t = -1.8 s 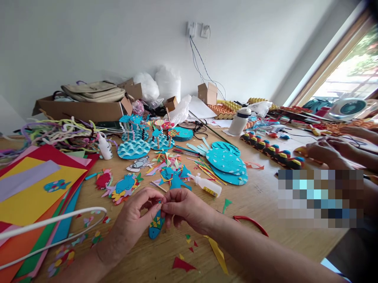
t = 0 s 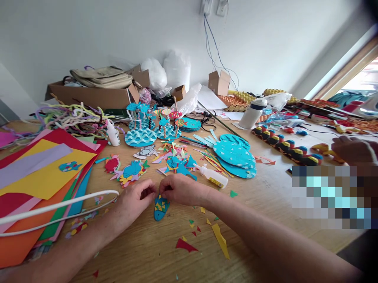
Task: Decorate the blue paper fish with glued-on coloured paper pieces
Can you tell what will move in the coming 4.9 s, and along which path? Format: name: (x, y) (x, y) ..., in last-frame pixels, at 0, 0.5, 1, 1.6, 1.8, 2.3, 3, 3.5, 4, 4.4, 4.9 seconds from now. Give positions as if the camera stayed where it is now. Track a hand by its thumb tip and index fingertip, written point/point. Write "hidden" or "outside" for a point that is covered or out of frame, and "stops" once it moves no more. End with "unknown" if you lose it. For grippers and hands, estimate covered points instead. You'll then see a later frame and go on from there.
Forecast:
left hand: (154, 193)/(156, 197) (149, 200)/(157, 204) (152, 199)/(157, 201) (157, 193)/(159, 198) (157, 193)/(162, 199) (159, 192)/(160, 198) (158, 194)/(159, 199) (151, 199)/(154, 206) (152, 202)/(157, 206) (152, 202)/(159, 206) (151, 202)/(161, 205)

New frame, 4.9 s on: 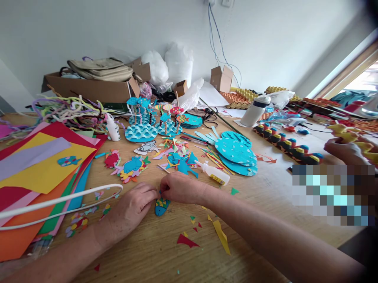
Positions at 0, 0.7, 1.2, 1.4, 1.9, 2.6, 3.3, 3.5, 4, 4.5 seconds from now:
left hand: (152, 198)/(162, 201) (151, 197)/(164, 201) (148, 197)/(161, 200) (147, 198)/(161, 201) (147, 199)/(163, 202) (147, 199)/(159, 203) (146, 199)/(158, 199) (146, 198)/(158, 200) (166, 207)/(177, 206) (176, 212)/(185, 220)
right hand: (164, 196)/(162, 196) (167, 191)/(163, 193) (164, 192)/(162, 195) (163, 191)/(160, 194) (163, 195)/(161, 197) (195, 196)/(190, 201) (201, 217)/(197, 219) (200, 218)/(197, 221) (191, 216)/(190, 218) (184, 223)/(184, 220)

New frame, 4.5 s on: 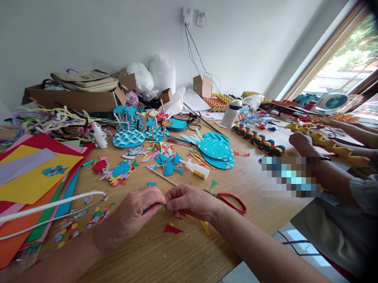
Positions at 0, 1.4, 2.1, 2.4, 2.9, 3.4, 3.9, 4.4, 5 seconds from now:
tiny green paper piece: (165, 207) (156, 189) (154, 185) hidden hidden hidden hidden hidden hidden
left hand: (160, 202)/(168, 208) (159, 192)/(158, 199) (143, 192)/(145, 196) (144, 196)/(147, 200) (143, 195)/(148, 199) (142, 195)/(150, 199) stops
right hand: (167, 210)/(167, 209) (160, 191)/(158, 194) (155, 188)/(155, 190) (157, 189)/(154, 192) (157, 190)/(154, 193) (155, 188)/(156, 192) (159, 189)/(156, 189) (157, 189)/(150, 192) (158, 190)/(153, 193)

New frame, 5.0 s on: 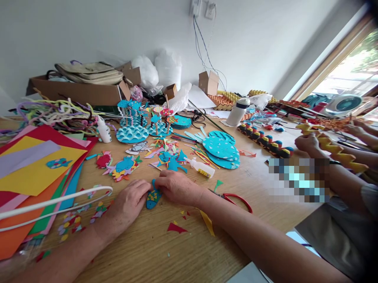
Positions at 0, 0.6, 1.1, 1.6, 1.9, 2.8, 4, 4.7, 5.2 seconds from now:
left hand: (147, 191)/(154, 194) (147, 191)/(153, 194) (147, 192)/(153, 195) (147, 192)/(153, 195) (145, 192)/(155, 194) (146, 191)/(153, 195) (147, 192)/(155, 191) (146, 192)/(156, 190) (154, 195)/(160, 194)
right hand: (162, 187)/(157, 190) (163, 189)/(160, 190) (162, 187)/(159, 189) (160, 187)/(159, 189) (160, 188)/(159, 189) (159, 187)/(156, 189) (203, 192)/(199, 196) (201, 205)/(197, 206) (196, 202)/(194, 203)

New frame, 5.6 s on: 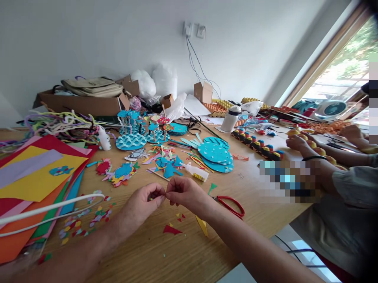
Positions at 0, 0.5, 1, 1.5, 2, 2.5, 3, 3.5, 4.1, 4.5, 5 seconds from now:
tiny red paper piece: (165, 197) (161, 195) (158, 196) (156, 192) (151, 188) hidden hidden hidden hidden hidden hidden
left hand: (168, 197)/(169, 199) (164, 196)/(164, 199) (162, 196)/(161, 200) (158, 193)/(157, 197) (148, 191)/(148, 195) (144, 197)/(148, 198) stops
right hand: (167, 197)/(168, 195) (161, 196)/(165, 193) (156, 195)/(162, 193) (158, 192)/(158, 192) (154, 188)/(152, 190) (154, 190)/(152, 192) (155, 189)/(152, 193) (153, 189)/(151, 193) (151, 190)/(150, 192) (151, 191)/(150, 189) (152, 190)/(151, 188)

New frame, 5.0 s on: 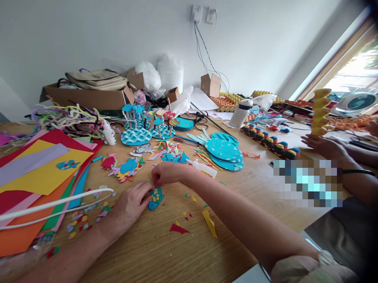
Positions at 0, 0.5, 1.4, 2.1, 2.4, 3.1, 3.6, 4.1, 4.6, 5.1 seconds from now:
blue paper fish with yellow and green scales: (156, 198) (156, 198) (156, 198) (156, 198) (156, 198) (156, 198) (156, 198) (155, 198) (150, 191) (143, 179)
left hand: (151, 194)/(155, 194) (151, 194)/(155, 193) (154, 201)/(156, 192) (154, 199)/(156, 193) (154, 200)/(155, 191) (153, 203)/(154, 193) (152, 202)/(153, 191) (143, 187)/(146, 185) (139, 178)/(142, 176) (142, 179)/(142, 183)
right hand: (158, 187)/(156, 185) (157, 188)/(155, 185) (164, 194)/(162, 194) (171, 190)/(171, 191) (182, 192)/(181, 194) unknown

